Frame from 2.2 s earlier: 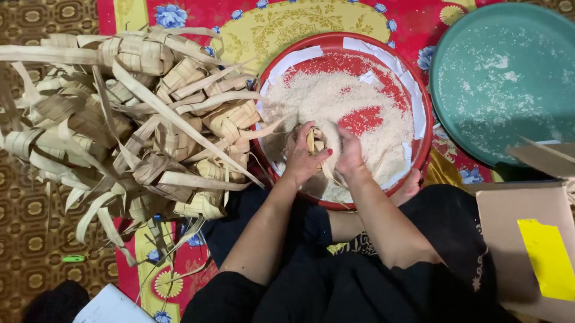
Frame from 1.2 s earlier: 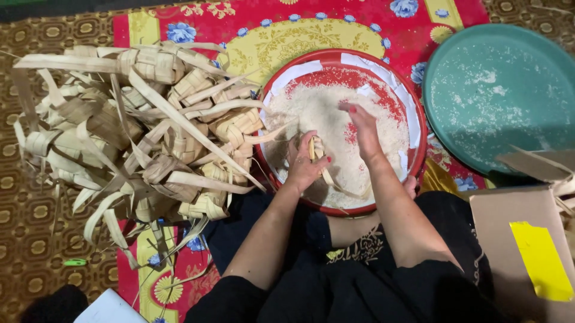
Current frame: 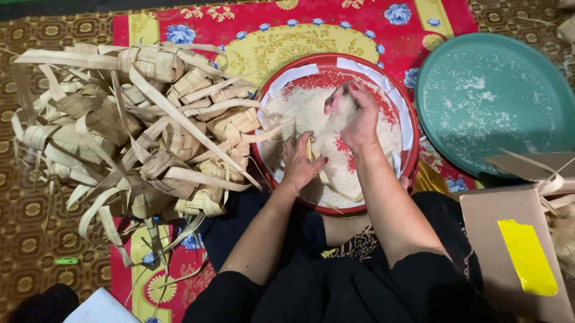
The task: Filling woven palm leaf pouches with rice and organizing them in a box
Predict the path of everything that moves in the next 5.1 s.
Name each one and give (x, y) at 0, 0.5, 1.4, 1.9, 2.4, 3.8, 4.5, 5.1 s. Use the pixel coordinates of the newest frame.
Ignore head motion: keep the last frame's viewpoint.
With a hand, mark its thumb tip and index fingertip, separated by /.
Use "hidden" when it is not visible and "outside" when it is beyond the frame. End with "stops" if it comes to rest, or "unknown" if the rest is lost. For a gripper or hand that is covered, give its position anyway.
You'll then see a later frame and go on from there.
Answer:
woven palm leaf pouch: (309, 152) (309, 149) (312, 149) (319, 149) (318, 148) (335, 153) (334, 148) (327, 138)
left hand: (327, 159)/(311, 132) (328, 159)/(311, 132) (333, 160)/(308, 129) (335, 160)/(304, 124) (316, 147)/(304, 135) (342, 155)/(330, 121) (311, 124)/(315, 108) (315, 134)/(310, 129)
right hand: (356, 83)/(339, 92) (337, 100)/(336, 93) (347, 101)/(336, 106) (320, 153)/(325, 140) (320, 166)/(323, 139) (344, 146)/(333, 152) (343, 139)/(323, 147) (334, 154)/(329, 131)

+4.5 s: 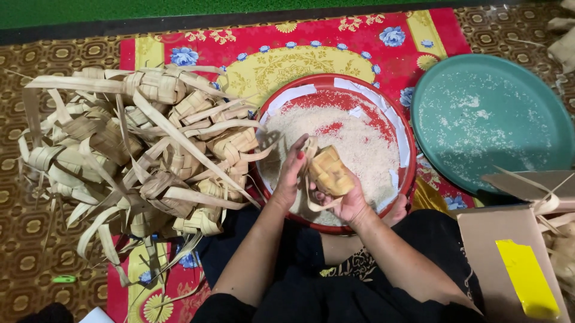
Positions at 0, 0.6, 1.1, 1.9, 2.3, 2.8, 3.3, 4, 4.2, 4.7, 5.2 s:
woven palm leaf pouch: (330, 171) (321, 162) (321, 167) (314, 176) (314, 175) (313, 170) (318, 170) (316, 175) (313, 176) (309, 168) (311, 161)
left hand: (307, 150)/(311, 133) (311, 157)/(307, 152) (320, 166)/(307, 144) (310, 158)/(311, 158) (306, 158)/(307, 158) (310, 160)/(308, 158) (317, 165)/(316, 165) (329, 179)/(329, 166) (318, 171)/(325, 170) (310, 161)/(292, 139) (294, 161)/(302, 168)
right hand: (338, 162)/(319, 170) (330, 177)/(325, 154) (337, 171)/(329, 165) (325, 175)/(323, 177) (338, 173)/(337, 150) (317, 190)/(315, 162) (309, 189)/(318, 157) (306, 188)/(318, 156) (306, 191)/(317, 156) (308, 185)/(323, 156) (306, 178)/(319, 144)

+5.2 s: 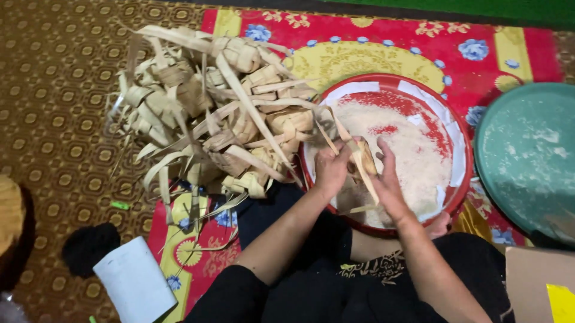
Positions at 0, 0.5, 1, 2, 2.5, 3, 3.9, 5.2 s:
woven palm leaf pouch: (359, 159) (233, 80) (197, 90) (211, 103) stops
woven palm leaf pouch: hidden hidden hidden hidden outside outside (376, 183) (376, 200)
left hand: (352, 147)/(359, 156) (196, 53)/(209, 49) (168, 72)/(140, 47) (344, 186)/(352, 160) (351, 181)/(356, 162) (382, 179)/(390, 162) (373, 191)/(371, 149) (366, 175)/(379, 181)
right hand: (361, 166)/(379, 139) (391, 158)/(402, 138) (394, 162)/(405, 142) (392, 171)/(385, 180) outside outside (388, 177)/(387, 159) (402, 184)/(392, 182)

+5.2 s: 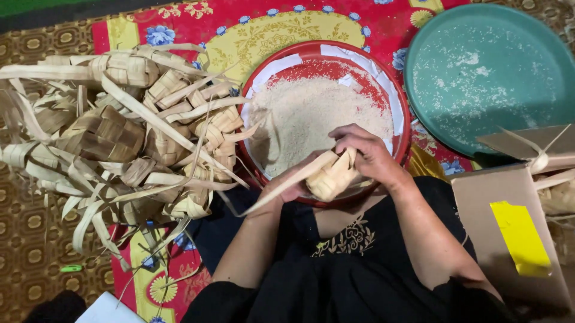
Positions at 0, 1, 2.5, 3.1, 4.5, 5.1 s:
woven palm leaf pouch: (331, 176) (316, 157) (311, 155) stops
left hand: (316, 152)/(331, 153) (321, 161)/(307, 137) stops
right hand: (350, 152)/(338, 154) (325, 160)/(319, 154) (332, 141)/(326, 135) (351, 104)/(337, 114) (350, 96)/(336, 105) (319, 135)/(312, 130)

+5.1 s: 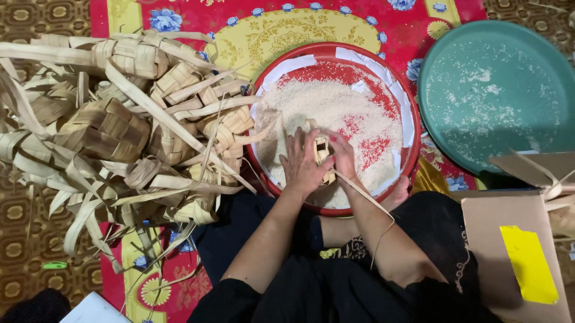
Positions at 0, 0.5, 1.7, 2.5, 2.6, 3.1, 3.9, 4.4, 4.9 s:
woven palm leaf pouch: (321, 158) (318, 158) (303, 154) (312, 155) (311, 155) (312, 158) (311, 154) (310, 157) (310, 151)
left hand: (333, 159)/(318, 132) (333, 158)/(318, 129) (301, 143)/(300, 130) (331, 159)/(312, 128) stops
right hand: (330, 135)/(322, 128) (363, 106)/(350, 117) (301, 149)/(296, 133) (350, 125)/(337, 122) (355, 108)/(343, 109) (349, 99)/(331, 106) (359, 116)/(344, 113) (358, 96)/(343, 105) (345, 130)/(361, 118)

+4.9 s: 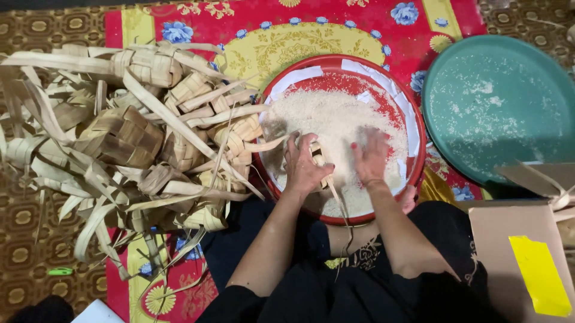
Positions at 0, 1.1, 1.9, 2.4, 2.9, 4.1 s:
right hand: (351, 141)/(365, 129) (362, 102)/(347, 107) (349, 143)/(337, 139) (366, 108)/(352, 115) (314, 151)/(313, 145) (341, 129)/(334, 132)

